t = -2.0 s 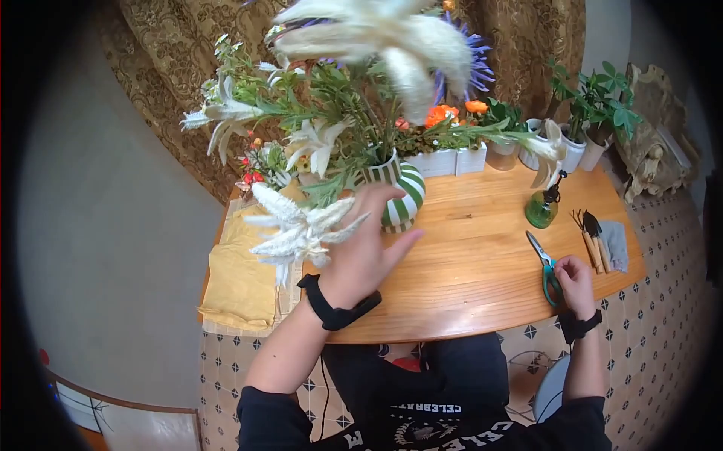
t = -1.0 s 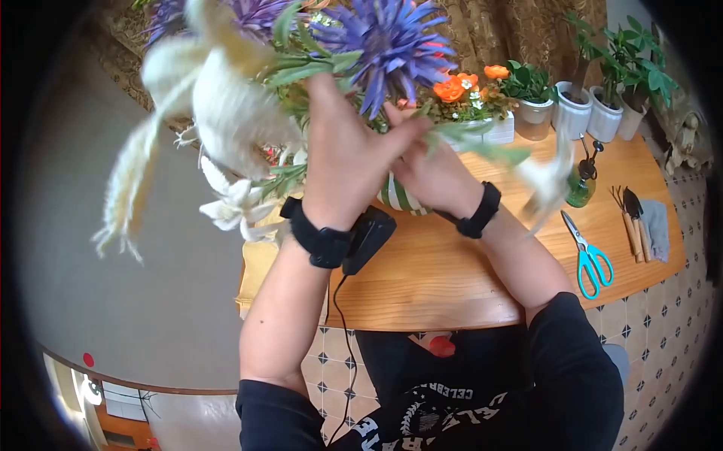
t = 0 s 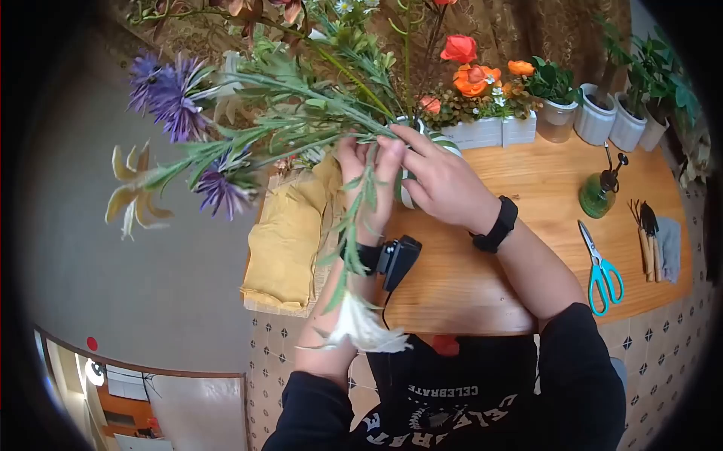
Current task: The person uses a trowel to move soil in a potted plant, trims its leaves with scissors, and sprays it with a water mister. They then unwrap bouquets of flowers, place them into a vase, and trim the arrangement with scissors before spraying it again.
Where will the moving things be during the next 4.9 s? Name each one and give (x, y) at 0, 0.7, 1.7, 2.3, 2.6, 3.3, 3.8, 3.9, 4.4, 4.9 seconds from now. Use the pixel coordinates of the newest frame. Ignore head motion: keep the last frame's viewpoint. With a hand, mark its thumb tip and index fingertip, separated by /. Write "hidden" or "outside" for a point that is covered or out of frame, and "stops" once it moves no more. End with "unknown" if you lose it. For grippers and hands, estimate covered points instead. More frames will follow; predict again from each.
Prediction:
bunch of mixed artificial flowers: (311, 96) (321, 89) (341, 53) (330, 53) (338, 57) (345, 64) (335, 69) (334, 70) (344, 71) (349, 70)
left hand: (391, 144)/(369, 129) (366, 128)/(363, 117) (399, 104)/(390, 92) (403, 135)/(384, 104) (384, 108)/(371, 92) (378, 112)/(368, 99) (373, 115)/(369, 99) (373, 119)/(365, 94) (377, 128)/(378, 97) (374, 124)/(362, 102)
right hand: (410, 179)/(389, 144) (427, 136)/(426, 114) (427, 134)/(428, 114) (415, 157)/(405, 132) (420, 156)/(406, 130) (414, 139)/(404, 113) (411, 146)/(403, 101) (411, 149)/(403, 100) (406, 157)/(395, 112) (418, 141)/(409, 134)

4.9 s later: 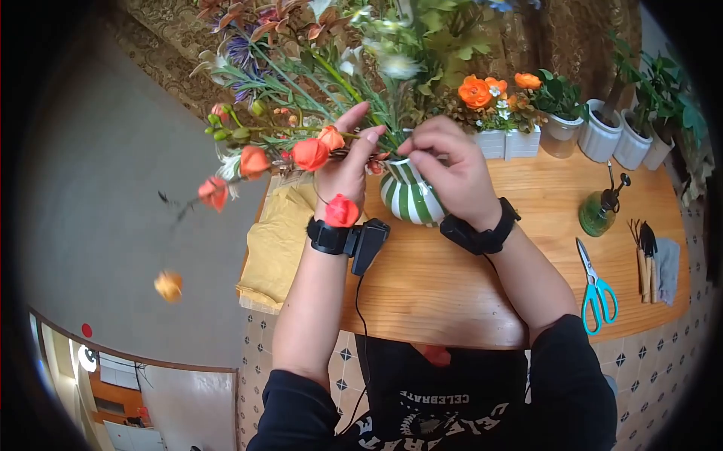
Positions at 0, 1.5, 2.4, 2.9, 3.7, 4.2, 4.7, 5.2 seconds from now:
green and white striped vase: (411, 192) (407, 187) (421, 186) (423, 184) (423, 192) (408, 191) (416, 185) (418, 186)
teal-handled scissors: (594, 285) (594, 285) (594, 285) (591, 287) (591, 268) (507, 139) (479, 135) (468, 143)
bunch of mixed artificial flowers: (350, 79) (363, 57) (340, 105) (338, 102) (381, 68) (368, 53) (371, 59) (367, 60)
left hand: (374, 134)/(363, 111) (428, 192)/(389, 163) (436, 222)/(394, 196) (431, 221)/(400, 198) (430, 226)/(393, 206) (409, 226)/(370, 199) (427, 174)/(402, 146) (427, 157)/(408, 144)
right hand: (416, 155)/(408, 147) (420, 184)/(420, 139) (628, 272)/(630, 269) (597, 311)/(608, 282) (581, 290)/(590, 258) (487, 159)/(501, 116) (453, 158)/(470, 103) (441, 167)/(454, 118)

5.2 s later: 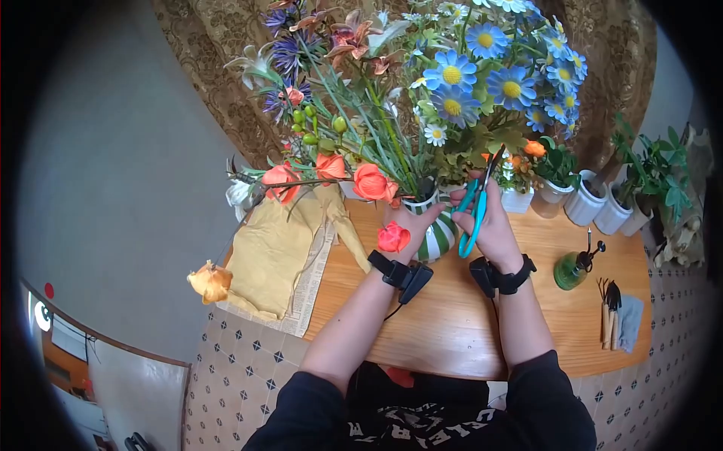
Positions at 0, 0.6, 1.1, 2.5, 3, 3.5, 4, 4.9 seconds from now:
green and white striped vase: (429, 229) (432, 232) (423, 240) (417, 247) stops
teal-handled scissors: (479, 200) (507, 188) (547, 182) (483, 213) (483, 209) (454, 230) (478, 215) (482, 213)
bunch of mixed artificial flowers: (407, 101) (365, 104) (371, 120) (392, 102) (369, 125) (377, 112) (369, 105) (384, 106)
left hand: (440, 203)/(424, 187) (429, 214)/(420, 201) (411, 232)/(407, 206) (391, 197)/(389, 177) (371, 204)/(374, 194) (385, 197)/(388, 182) (350, 190)/(355, 172) (257, 125)/(222, 99)
right hand: (453, 216)/(471, 175) (481, 205)/(502, 162) (520, 191)/(539, 157) (445, 263)/(461, 178) (450, 243)/(467, 173) (429, 283)/(438, 190) (439, 259)/(464, 168) (445, 259)/(467, 169)

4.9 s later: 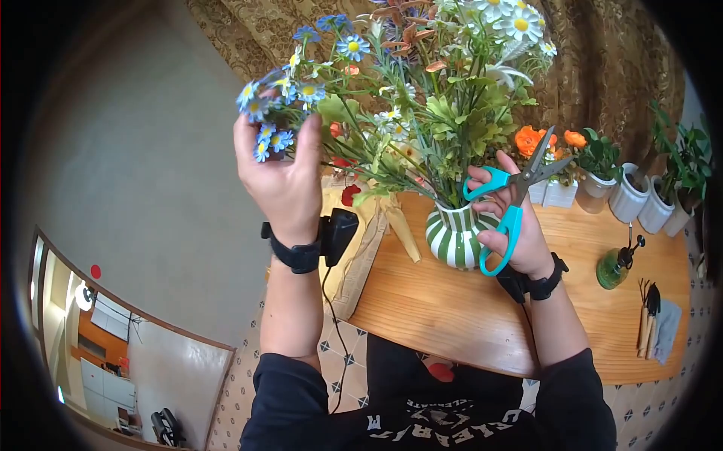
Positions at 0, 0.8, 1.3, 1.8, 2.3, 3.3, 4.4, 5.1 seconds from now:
teal-handled scissors: (515, 196) (535, 184) (548, 174) (532, 197) (507, 230) (510, 191) (542, 201) (502, 216)
bunch of mixed artificial flowers: (412, 96) (459, 104) (450, 93) (468, 100) (467, 102) (463, 114) (467, 111) (489, 100)
left hand: (307, 115)/(276, 95) (408, 223)/(381, 166) (423, 167)/(343, 92) (381, 83)/(340, 21) (479, 184)/(478, 145) (408, 194)/(350, 117) (452, 238)/(441, 199) (434, 239)/(436, 209)
right hand: (479, 238)/(501, 155) (503, 216)/(519, 151) (530, 193)/(536, 149) (507, 212)/(521, 156) (499, 240)/(504, 171) (501, 226)/(502, 164) (561, 206)/(541, 166) (501, 213)/(499, 192)

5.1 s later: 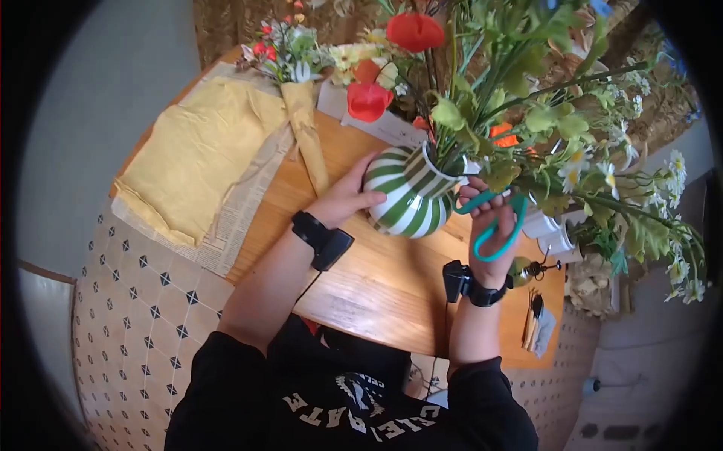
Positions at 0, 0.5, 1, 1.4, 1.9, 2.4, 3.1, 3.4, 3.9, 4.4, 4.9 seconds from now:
green and white striped vase: (410, 192) (411, 190) (411, 191) (409, 191) (413, 190) (412, 191) (413, 199) (411, 201) (412, 206) stops
teal-handled scissors: (498, 209) (461, 274) (423, 216) (427, 221) (401, 224) (404, 234) (440, 216) (435, 221) (441, 231) (452, 269) (469, 250)
bunch of mixed artificial flowers: (531, 96) (546, 107) (548, 118) (546, 115) (552, 116) (554, 108) (558, 113) (563, 119) (539, 99) (548, 98) (543, 94)
left hand: (384, 195)/(382, 154) (380, 185)/(384, 159) (380, 187)/(385, 159) (381, 187)/(384, 159) (381, 186)/(385, 161) (382, 185)/(376, 155) (388, 199)/(380, 163) (388, 198)/(379, 157) (394, 208)/(389, 163) (394, 204)/(388, 166) (394, 206)/(395, 171)
right hand: (504, 208)/(499, 182) (448, 296)/(460, 255) (401, 237)/(422, 198) (402, 245)/(425, 206) (391, 255)/(408, 208) (392, 259)/(419, 215) (441, 251)/(458, 191) (433, 254)/(459, 195) (441, 266)/(466, 208) (426, 280)/(464, 251) (457, 251)/(474, 240)

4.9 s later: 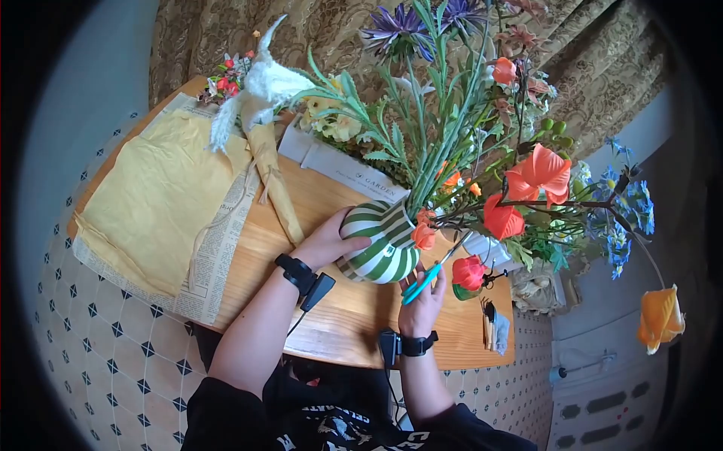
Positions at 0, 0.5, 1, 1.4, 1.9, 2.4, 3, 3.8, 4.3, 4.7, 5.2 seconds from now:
green and white striped vase: (380, 241) (385, 239) (378, 227) (379, 225) (379, 224) (379, 223) (378, 223) (377, 224) (378, 224) (382, 218) (372, 222)
teal-handled scissors: (433, 272) (426, 262) (422, 244) (419, 243) (417, 250) (415, 254) (430, 263) (360, 338) (345, 310) (358, 271) (431, 228)
bunch of mixed artificial flowers: (491, 141) (482, 145) (465, 137) (463, 134) (454, 130) (457, 131) (460, 130) (464, 128) (457, 123) stops
left hand: (371, 243)/(364, 211) (375, 246)/(359, 210) (371, 239)/(347, 203) (367, 236)/(346, 201) (366, 251)/(345, 198) (366, 251)/(351, 198) stops
right hand: (423, 275)/(434, 263) (424, 262)/(439, 252) (419, 242)/(434, 231) (417, 240)/(430, 229) (416, 249)/(428, 235) (417, 247)/(423, 235) (442, 260)/(431, 249) (362, 362)/(350, 321) (357, 334)/(345, 288) (356, 320)/(358, 250) (404, 284)/(418, 202)

